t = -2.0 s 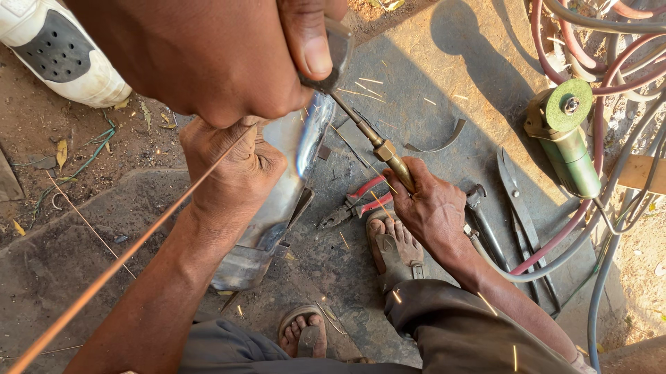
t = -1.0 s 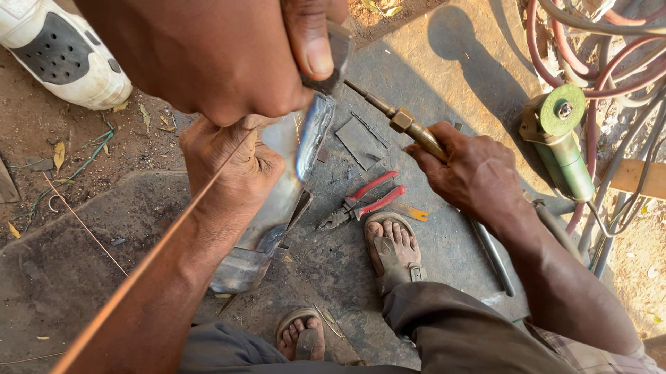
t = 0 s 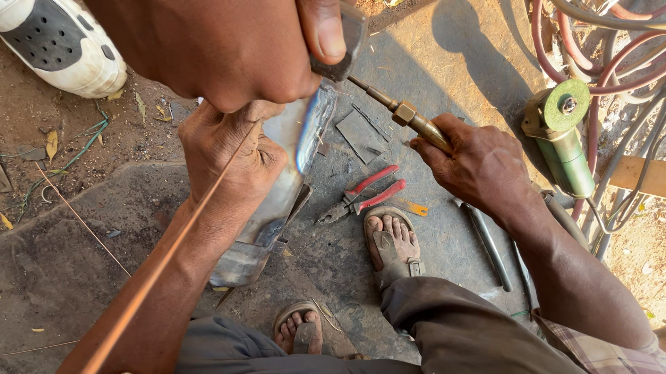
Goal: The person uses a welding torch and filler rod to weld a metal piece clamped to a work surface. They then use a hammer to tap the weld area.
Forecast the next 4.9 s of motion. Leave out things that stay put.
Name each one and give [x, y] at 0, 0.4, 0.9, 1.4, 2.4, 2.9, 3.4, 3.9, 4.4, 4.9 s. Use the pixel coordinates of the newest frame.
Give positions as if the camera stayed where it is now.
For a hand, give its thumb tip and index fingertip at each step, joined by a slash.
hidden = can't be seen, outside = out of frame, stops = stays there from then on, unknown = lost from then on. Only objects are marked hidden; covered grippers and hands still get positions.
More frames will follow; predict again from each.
brass welding torch: [428, 131] [426, 131] [427, 129] [427, 129] [428, 127] [424, 127] [424, 129] [422, 130] [419, 132] [425, 183]
copper filler rod: [175, 243] [184, 246] [187, 243] [189, 242] [187, 242] [175, 243] [186, 242] [179, 244] [172, 243] [145, 242]
left hand: [268, 107]/[277, 76] [265, 106]/[281, 75] [258, 113]/[281, 83] [255, 115]/[279, 88] [257, 121]/[276, 99] [256, 114]/[280, 91] [255, 115]/[279, 93] [253, 114]/[279, 87] [255, 105]/[277, 92] [258, 104]/[270, 94]
right hand: [413, 145]/[429, 139] [410, 145]/[427, 138] [410, 143]/[430, 137] [410, 143]/[429, 134] [413, 142]/[427, 134] [412, 142]/[428, 136] [412, 143]/[426, 134] [409, 144]/[423, 137] [409, 149]/[417, 145] [406, 188]/[410, 188]

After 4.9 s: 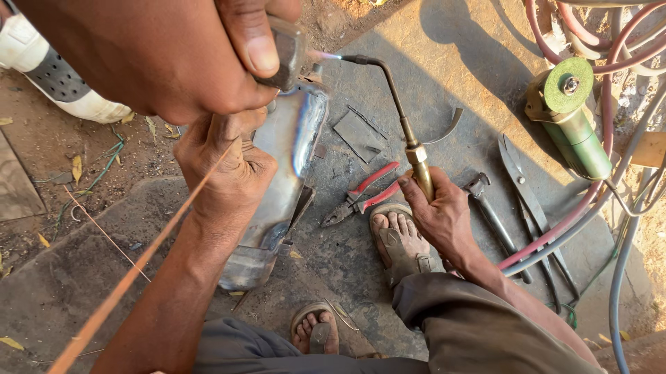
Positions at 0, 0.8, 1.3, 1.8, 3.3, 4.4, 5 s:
brass welding torch: [423, 177] [397, 179] stops
copper filler rod: [152, 247] [145, 220] [148, 215] [147, 218] [147, 220] [157, 233] [154, 241]
left hand: [246, 114]/[254, 104] [258, 125]/[251, 116] [262, 123]/[256, 115] [265, 121]/[258, 116] [269, 120]/[262, 115] stops
right hand: [403, 182]/[409, 182] [384, 187]/[390, 181] [385, 187]/[390, 183] [386, 185]/[390, 179] stops

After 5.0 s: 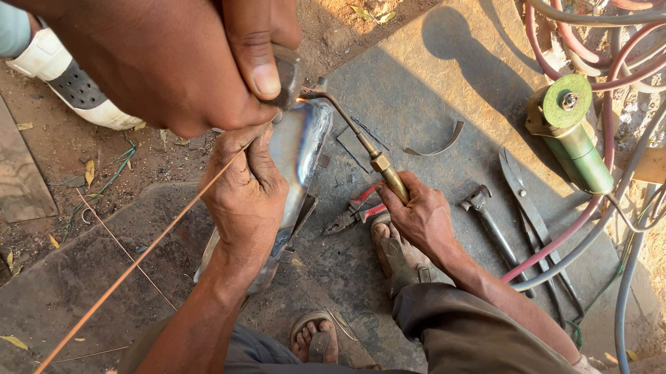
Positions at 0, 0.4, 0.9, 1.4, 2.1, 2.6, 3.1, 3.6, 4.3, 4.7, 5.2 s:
copper filler rod: [151, 246] [161, 249] [173, 264] [181, 257] [183, 250] [171, 247] [173, 246] [185, 245] [191, 249] [196, 251] [191, 251]
left hand: [269, 131]/[261, 124] [270, 130]/[263, 124] [269, 133]/[263, 126] [271, 133]/[264, 127] [272, 132]/[266, 125] [273, 129]/[265, 125] [276, 130]/[271, 125] [279, 131]/[275, 124] stops

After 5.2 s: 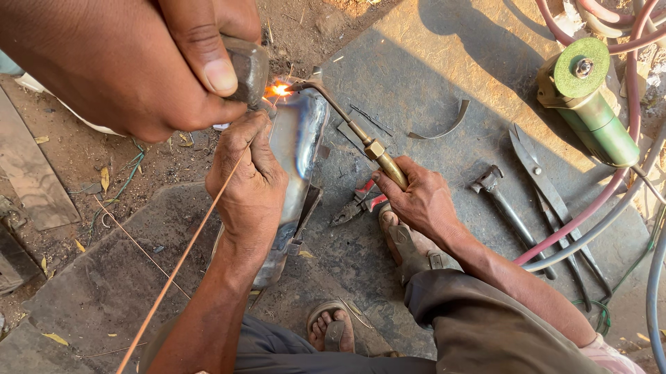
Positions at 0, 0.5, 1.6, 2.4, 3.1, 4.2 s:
brass welding torch: [388, 167] [389, 168] [389, 167] [388, 166] [389, 164] [453, 208]
left hand: [266, 126]/[259, 119] [182, 8]/[179, 8] [166, 42]/outside [241, 16]/outside [227, 10]/outside [184, 24]/[210, 38]
right hand: [377, 179]/[385, 175] [377, 179]/[386, 177] [376, 176]/[387, 176] [376, 178]/[386, 175] [377, 174]/[387, 173] [443, 212]/[459, 218]

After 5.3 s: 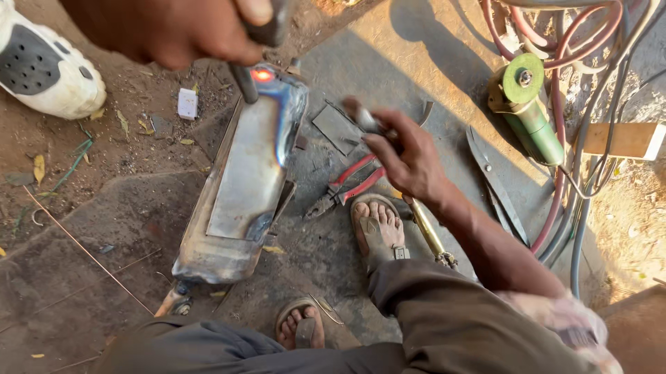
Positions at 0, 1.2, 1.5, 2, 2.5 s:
copper filler rod: [83, 291] [83, 291] [83, 291] [101, 271] [110, 261]
small metal hammer: [383, 131] [282, 92] [275, 93] [237, 141] [234, 181]
left hand: outside [139, 34]/[195, 16] [107, 112]/[170, 127] [156, 328]/[175, 359] [161, 325]/[190, 339]
right hand: [374, 142]/[377, 113] [295, 103]/[278, 76] [291, 101]/[273, 71] [281, 143]/[260, 123] [288, 171]/[252, 152]

